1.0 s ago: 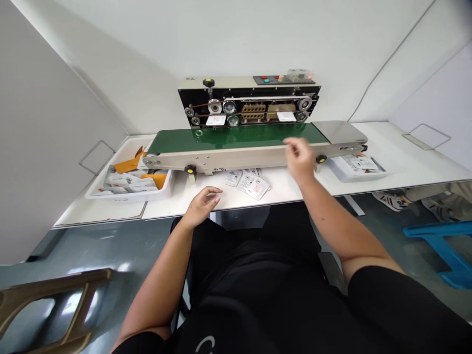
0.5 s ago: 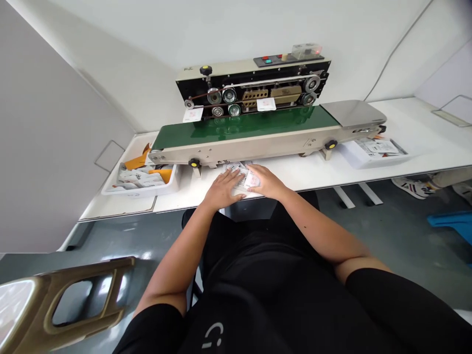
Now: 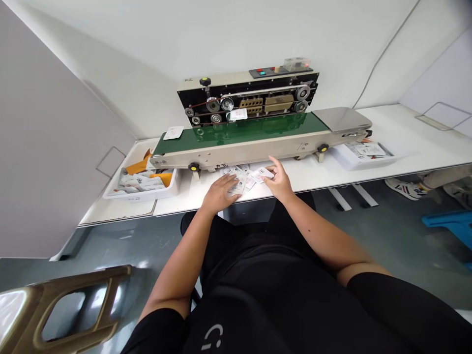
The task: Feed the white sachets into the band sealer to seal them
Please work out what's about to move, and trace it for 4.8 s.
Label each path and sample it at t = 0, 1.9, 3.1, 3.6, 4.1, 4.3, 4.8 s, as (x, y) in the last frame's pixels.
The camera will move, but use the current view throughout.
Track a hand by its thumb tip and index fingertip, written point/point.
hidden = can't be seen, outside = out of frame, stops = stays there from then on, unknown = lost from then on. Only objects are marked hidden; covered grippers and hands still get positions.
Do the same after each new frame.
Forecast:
white sachet: (265, 173) (185, 126) stops
white sachet: hidden (248, 178) (318, 105) (254, 116) stops
white sachet: hidden hidden (246, 180) (246, 180) (271, 183) (314, 136) (306, 104)
left hand: (239, 195)/(239, 181) (238, 204)/(244, 188) (229, 188)/(228, 182) (238, 196)/(235, 178) (241, 197)/(238, 179) stops
right hand: (262, 178)/(268, 156) (320, 91)/(325, 88) (325, 100)/(325, 101) (269, 157)/(265, 148) (271, 183)/(269, 180) (315, 129)/(316, 132) (306, 104)/(307, 103)

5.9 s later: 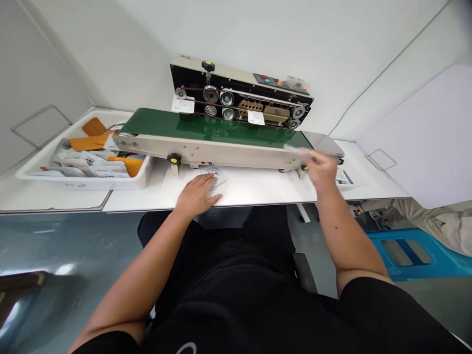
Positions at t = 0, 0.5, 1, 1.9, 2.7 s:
white sachet: (299, 153) (300, 124) (285, 124) stops
white sachet: hidden (221, 185) (222, 186) (321, 118) (282, 122)
left hand: (219, 195)/(219, 178) (221, 206)/(224, 186) (222, 207)/(225, 190) (220, 206)/(222, 190) (214, 195)/(213, 190)
right hand: (301, 156)/(297, 152) (305, 126)/(297, 124) (255, 169)/(254, 151) (322, 121)/(320, 119) (215, 200)/(208, 192)

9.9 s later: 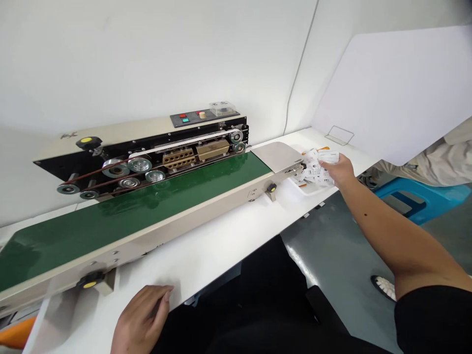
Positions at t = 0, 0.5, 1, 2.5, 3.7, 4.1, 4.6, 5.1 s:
bunch of white and orange sachets: (319, 166) (343, 150) (287, 211) (198, 261) (199, 257) (199, 257) (193, 258) (189, 264)
white sachet: hidden hidden hidden hidden (250, 153) (84, 216) stops
white sachet: hidden hidden hidden hidden (182, 266) (182, 266) (182, 267) (172, 264)
left hand: (169, 294)/(173, 294) (182, 299)/(188, 298) unknown
right hand: (318, 163)/(325, 158) (348, 149)/(360, 144) (290, 217)/(298, 196) (209, 272)/(198, 263) (256, 153)/(259, 147) (228, 209)/(221, 201) (202, 265)/(196, 248) (204, 267)/(197, 249)

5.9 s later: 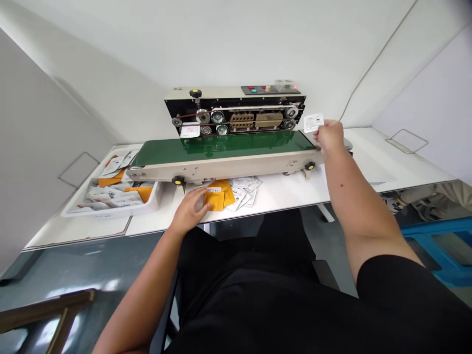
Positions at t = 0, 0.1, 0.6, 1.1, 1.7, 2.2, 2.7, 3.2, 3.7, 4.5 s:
white sachet: (295, 132) (302, 124) (278, 128) (278, 128) (278, 128) (278, 128) (278, 128) (278, 128) hidden hidden
white sachet: (212, 191) (212, 191) (209, 195) (205, 200) (204, 193) (223, 176) (301, 124) (279, 126) stops
orange sachet: hidden hidden hidden (219, 202) (224, 195) (224, 192) (224, 192) (223, 191) (216, 205) (202, 194)
left hand: (209, 204)/(209, 190) (210, 204)/(210, 191) (217, 207)/(216, 189) (213, 204)/(210, 190) (199, 198)/(196, 197) (209, 207)/(209, 197) (208, 204)/(207, 193) (212, 206)/(212, 196) (219, 215)/(219, 199) (194, 196)/(188, 197)

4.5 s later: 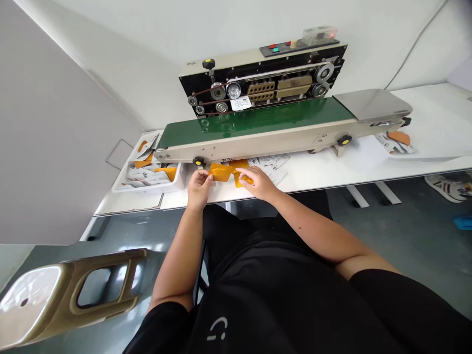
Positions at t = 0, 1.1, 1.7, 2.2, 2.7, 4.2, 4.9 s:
orange sachet: (220, 172) (359, 79) (309, 88) stops
orange sachet: (243, 179) (242, 176) (242, 176) (241, 193) (270, 170) hidden (290, 88)
orange sachet: (239, 165) (239, 165) (239, 165) (233, 178) stops
left hand: (213, 175)/(207, 176) (226, 184)/(227, 183) (228, 184)/(229, 182) (241, 194)/(236, 171) (234, 186)/(233, 173) stops
right hand: (242, 180)/(234, 171) (363, 78)/(356, 80) (276, 146)/(266, 140) (241, 203)/(233, 189) (280, 158)/(274, 161) unknown

